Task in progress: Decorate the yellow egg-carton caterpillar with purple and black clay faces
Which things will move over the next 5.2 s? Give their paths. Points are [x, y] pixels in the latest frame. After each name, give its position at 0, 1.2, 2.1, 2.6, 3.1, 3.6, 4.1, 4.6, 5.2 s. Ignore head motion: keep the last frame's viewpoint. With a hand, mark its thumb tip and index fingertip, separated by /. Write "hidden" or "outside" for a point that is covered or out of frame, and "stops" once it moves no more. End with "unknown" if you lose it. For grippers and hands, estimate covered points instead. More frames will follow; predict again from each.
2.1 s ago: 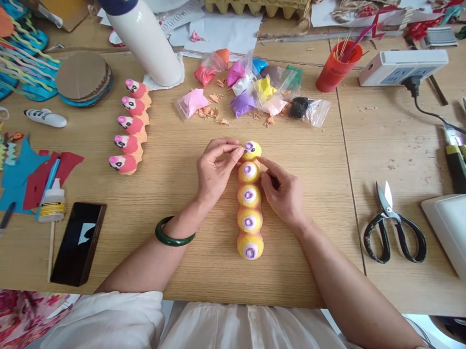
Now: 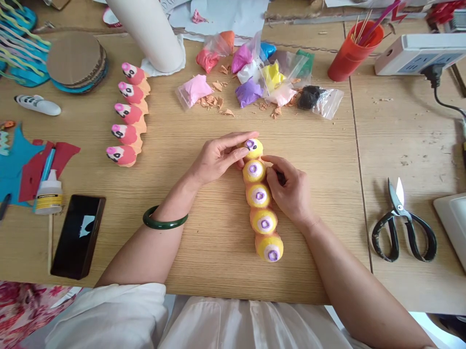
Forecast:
yellow egg-carton caterpillar: [258, 197] [259, 197] [259, 195] [257, 197] [252, 198] [248, 196] stops
small black clay lump: [281, 177] [286, 176] hidden hidden hidden hidden [261, 186] [255, 189] hidden
left hand: [253, 151]/[259, 136] [251, 143]/[256, 132] [227, 132]/[229, 133] [236, 165]/[243, 160] [241, 170]/[245, 157] [226, 167]/[238, 158] [250, 193]/[262, 186] [245, 188]/[250, 187] [249, 192]/[259, 185]
right hand: [268, 169]/[259, 160] [271, 164]/[263, 160] [287, 150]/[284, 147] [267, 168]/[268, 160] [266, 166]/[266, 161] [283, 154]/[282, 154] [256, 191]/[257, 161] [257, 185]/[251, 181] [250, 188]/[254, 201]

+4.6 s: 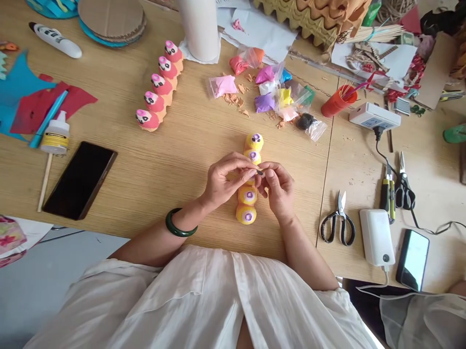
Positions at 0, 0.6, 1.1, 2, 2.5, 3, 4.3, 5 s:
right hand: [265, 169]/[258, 168] [260, 170]/[256, 182] [260, 170]/[254, 180] [259, 169]/[255, 179] [260, 169]/[256, 179] [260, 169]/[255, 179] [264, 167]/[261, 167] [261, 170]/[259, 177]

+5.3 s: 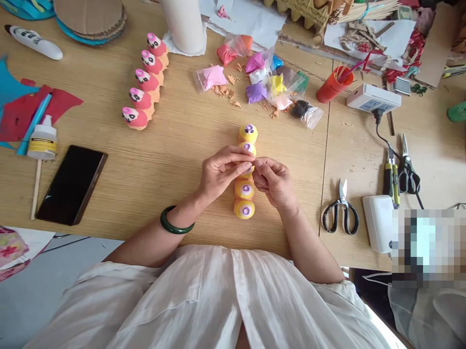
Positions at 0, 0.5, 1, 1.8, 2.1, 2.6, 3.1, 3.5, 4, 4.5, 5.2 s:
left hand: [250, 166]/[254, 161] [252, 169]/[250, 165] [251, 167]/[254, 160] [247, 154]/[243, 155] [241, 150]/[238, 150] [233, 137]/[229, 144] [232, 140]/[229, 149] [228, 135]/[227, 147] [229, 135]/[224, 145] [239, 148]/[228, 149] [243, 151]/[232, 151]
right hand: [254, 160]/[255, 173] [253, 160]/[251, 172] [253, 162]/[251, 170] [278, 145]/[267, 155] [281, 145]/[270, 155] [301, 215]/[291, 215] [304, 225]/[293, 222] [304, 224]/[294, 224] [301, 225]/[289, 223] [292, 144]/[273, 155] [266, 152]/[259, 159]

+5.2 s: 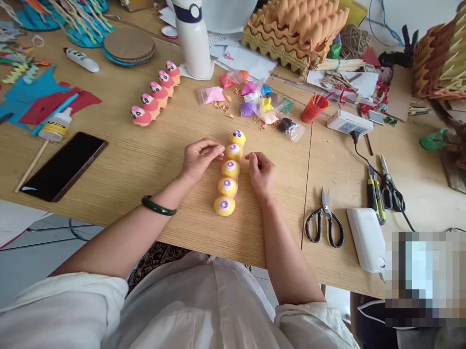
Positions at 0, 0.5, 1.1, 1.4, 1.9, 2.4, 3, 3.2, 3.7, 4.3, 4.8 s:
left hand: [228, 146]/[220, 149] [232, 133]/[229, 138] [238, 141]/[236, 147] [238, 145]/[237, 147] [239, 148]/[241, 146] [241, 152]/[244, 147] [240, 152]/[243, 147] [241, 153]/[243, 149] stops
right hand: [251, 151]/[245, 160] [250, 150]/[246, 157] [248, 151]/[246, 151] [245, 153]/[243, 154] [241, 153]/[240, 153] [243, 150]/[242, 158] [245, 150]/[245, 157] [243, 151]/[243, 157] stops

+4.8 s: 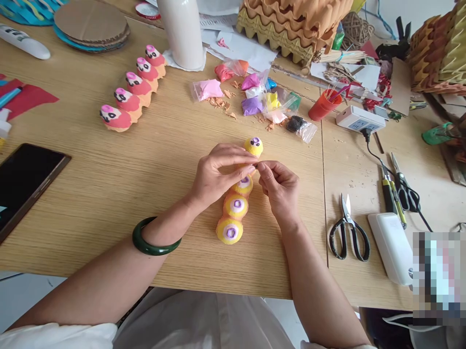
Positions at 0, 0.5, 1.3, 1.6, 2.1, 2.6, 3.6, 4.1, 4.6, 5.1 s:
left hand: [254, 166]/[260, 161] [254, 166]/[260, 162] [253, 166]/[257, 164] [254, 168]/[257, 161] [251, 164]/[256, 161] [253, 171]/[262, 160] [254, 172]/[261, 166] [254, 171]/[260, 163] [256, 173]/[251, 169] [257, 175]/[260, 166]

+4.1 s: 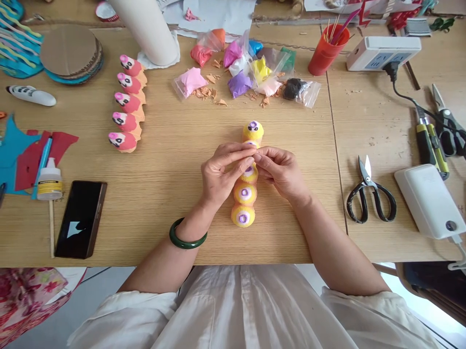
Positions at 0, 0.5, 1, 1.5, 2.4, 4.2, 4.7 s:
left hand: [253, 160]/[256, 150] [254, 162]/[249, 159] [255, 163]/[256, 154] [251, 160]/[255, 154] [251, 160]/[251, 156] [176, 226]/[172, 222] [175, 224]/[171, 219]

